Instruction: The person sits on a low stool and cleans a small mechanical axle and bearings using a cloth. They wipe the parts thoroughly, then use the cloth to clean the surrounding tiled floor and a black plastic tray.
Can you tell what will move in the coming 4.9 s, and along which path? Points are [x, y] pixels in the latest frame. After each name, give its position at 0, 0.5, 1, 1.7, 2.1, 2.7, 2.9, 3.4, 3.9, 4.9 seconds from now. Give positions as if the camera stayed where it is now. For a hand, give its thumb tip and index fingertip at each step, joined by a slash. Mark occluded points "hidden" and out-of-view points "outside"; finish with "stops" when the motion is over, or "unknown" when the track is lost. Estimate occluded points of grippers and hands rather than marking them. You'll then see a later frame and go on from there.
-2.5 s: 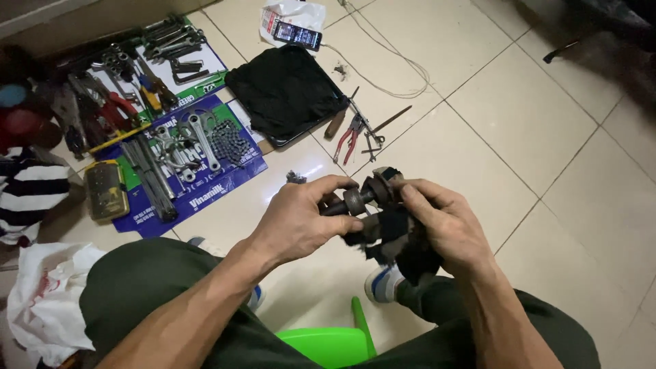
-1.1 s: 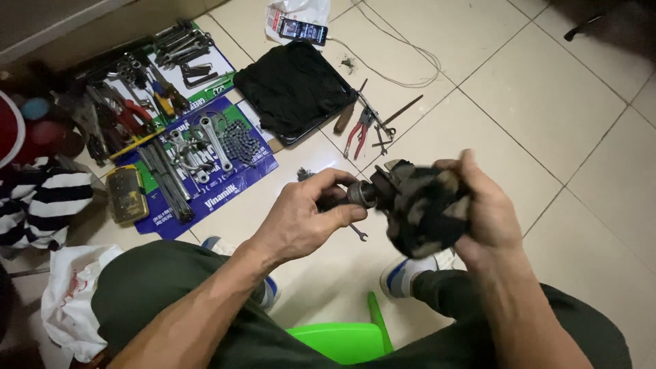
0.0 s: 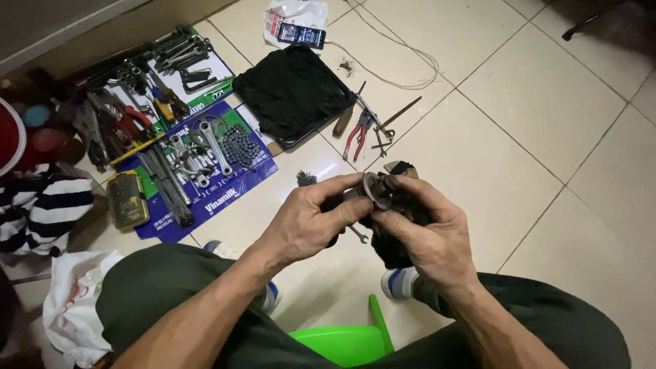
metal axle with bearings: [359, 197] [367, 205] [370, 207] [356, 198] [329, 208] [347, 196] [343, 203] [339, 210] [362, 230] [327, 199]
torn black and tan rag: [398, 231] [395, 238] [401, 222] [435, 194] [377, 211] [429, 191] [407, 210] [414, 217] [426, 234] [414, 219]
left hand: [370, 203]/[372, 182] [357, 223]/[365, 185] [360, 230]/[369, 192] [359, 219]/[366, 188] [349, 222]/[363, 191] [358, 208]/[354, 186] [359, 216]/[363, 194] [354, 222]/[340, 211] [365, 239]/[353, 230] [353, 225]/[344, 225]
right hand: [376, 218]/[390, 182] [397, 216]/[398, 167] [375, 235]/[389, 174] [498, 173]/[483, 144] [386, 231]/[376, 187] [444, 178]/[449, 149] [410, 220]/[393, 172] [409, 223]/[399, 179] [410, 224]/[405, 206] [392, 216]/[387, 187]

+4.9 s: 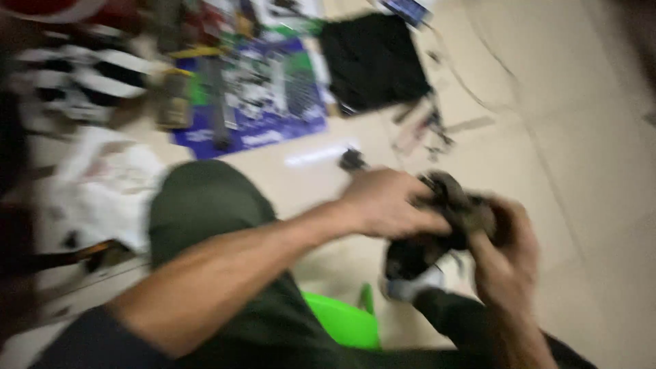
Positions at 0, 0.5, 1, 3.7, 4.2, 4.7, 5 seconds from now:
metal axle with bearings: [425, 190] [414, 166] [429, 158] [320, 54] [327, 54] stops
torn black and tan rag: [436, 228] [406, 219] [350, 226] stops
steel wool ball: [353, 161] [353, 161] [353, 161] [353, 161] [360, 139] [303, 107] [303, 110]
left hand: [442, 229]/[418, 221] [437, 125]/[432, 152] [446, 139]/[440, 128] [316, 61]/[312, 46] [356, 130]/[362, 123] [312, 106]/[301, 95] [306, 115]/[297, 104]
right hand: [471, 232]/[478, 200] [450, 220]/[458, 191] [412, 220]/[439, 173] unknown

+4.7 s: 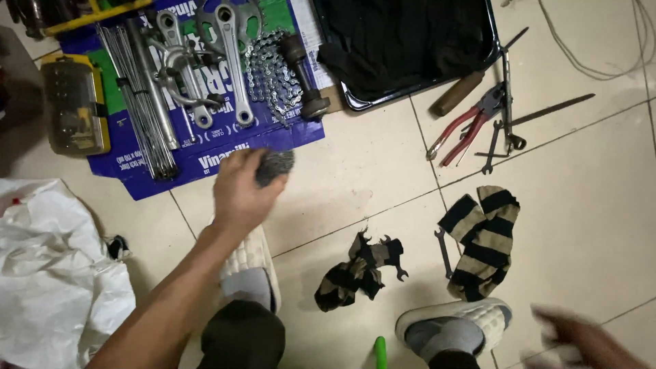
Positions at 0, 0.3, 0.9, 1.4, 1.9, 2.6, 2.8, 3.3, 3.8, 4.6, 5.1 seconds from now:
torn black and tan rag: [356, 272] [356, 272] [358, 281] [356, 324] [216, 181] [217, 193] [232, 202] [298, 235] [273, 215] [311, 233] [313, 237]
black and tan striped cloth: [482, 242] [488, 237] [491, 232] [520, 236] [300, 284] [328, 194] [317, 183] [422, 194] [329, 273] [318, 300] [339, 301]
steel wool ball: [274, 166] [273, 174] [260, 172] stops
red-handled pliers: [468, 124] [468, 124] [468, 124] [468, 124] [468, 124] [468, 124] [468, 124] [468, 124] [468, 124] [468, 124] [475, 136]
left hand: [286, 179]/[268, 151] [278, 189]/[264, 161] [352, 287]/[373, 280] [353, 303]/[367, 277] [216, 181]/[220, 171] [217, 191]/[224, 168] [246, 204]/[243, 170] [295, 227]/[302, 201] [254, 206]/[265, 194] [311, 249]/[313, 219] [332, 272]/[335, 242]
right hand: [517, 344]/[532, 297] [466, 263]/[506, 238] [476, 244]/[509, 234] [544, 249]/[555, 232] [328, 305]/[305, 273] [341, 176]/[333, 183] [339, 180]/[330, 169] [449, 213]/[436, 181] [350, 264]/[337, 257] [351, 311]/[335, 292] [460, 159]/[475, 157]

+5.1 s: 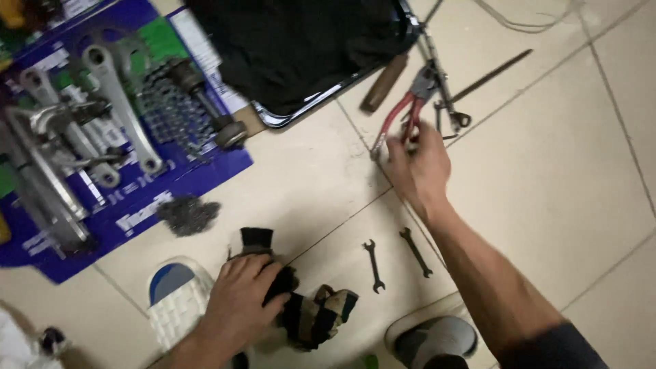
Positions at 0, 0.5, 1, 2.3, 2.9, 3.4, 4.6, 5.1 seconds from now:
torn black and tan rag: [261, 261] [252, 264] [252, 273] stops
steel wool ball: [189, 215] [189, 215] [189, 215] [188, 218] [288, 219] [300, 242] outside hidden
red-handled pliers: [410, 108] [403, 94] [396, 153] [257, 213] stops
small black open-end wrench: [374, 266] [374, 266] [374, 266] [366, 265] [363, 268] [341, 257] hidden hidden
left hand: [284, 298]/[282, 264] [288, 306]/[288, 279] [310, 317]/[307, 284] [192, 229]/[169, 201] [269, 222]/[268, 219] [275, 240]/[280, 230] outside outside
right hand: [387, 144]/[404, 137] [378, 124]/[411, 103] [394, 185]/[389, 159] [362, 275]/[361, 274] [360, 276]/[358, 277] [339, 270]/[334, 265] unknown

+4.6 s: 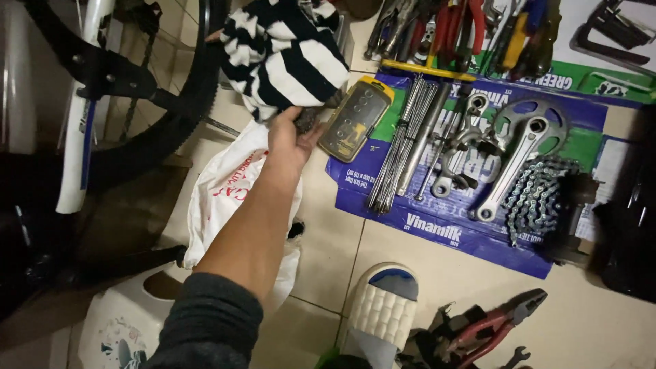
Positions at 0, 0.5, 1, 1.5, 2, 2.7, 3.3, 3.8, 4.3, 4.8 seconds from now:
red-handled pliers: [494, 326] [494, 326] [494, 326] [528, 343] [560, 363] [540, 340] [514, 339] [520, 349] stops
black and white striped cloth: [282, 56] [289, 45] [298, 72] [308, 102] hidden hidden hidden hidden hidden hidden
left hand: [299, 102]/[298, 106] [287, 83]/[285, 87] [297, 99]/[288, 86] [394, 212]/[394, 207] outside/[540, 363] outside/[573, 355] outside/[529, 340] outside/[531, 342] outside/[520, 340] outside/[519, 339]

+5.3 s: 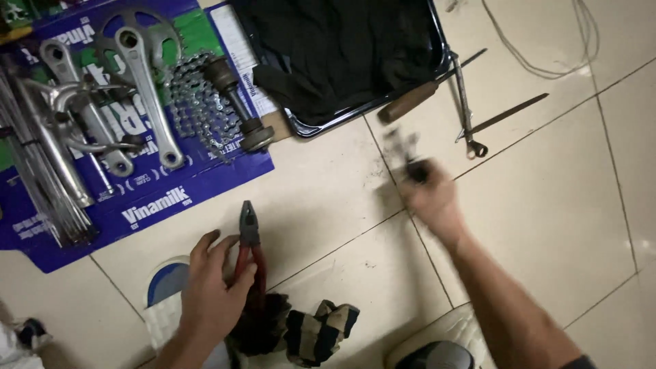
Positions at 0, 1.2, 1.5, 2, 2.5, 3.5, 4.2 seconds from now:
red-handled pliers: [250, 249] [253, 273] stops
small black open-end wrench: [410, 162] [277, 235] stops
slim black open-end wrench: [408, 156] [287, 213] stops
small wrench and hex key bunch: [400, 147] [274, 217] stops
rusty flat file: [506, 114] [506, 114] [507, 119] [474, 100] [457, 104] [445, 83] [414, 133]
long silver socket wrench: [463, 103] [463, 103] [463, 103] [450, 101] [451, 105] [434, 93] [417, 124]
wooden-handled screwdriver: [422, 93] [422, 93] [422, 93] [422, 93] [422, 93] [422, 128] [402, 179]
left hand: [250, 273]/[233, 239] [266, 222]/[252, 220] [267, 220]/[253, 213] [265, 222]/[255, 211] [263, 224]/[255, 214] [264, 225]/[258, 211] [272, 219]/[262, 210]
right hand: [394, 180]/[402, 175] [469, 134]/[490, 143] [474, 132]/[482, 140] [455, 135]/[472, 136] [452, 140]/[454, 147] [417, 117]/[434, 117] [377, 187]/[400, 170]

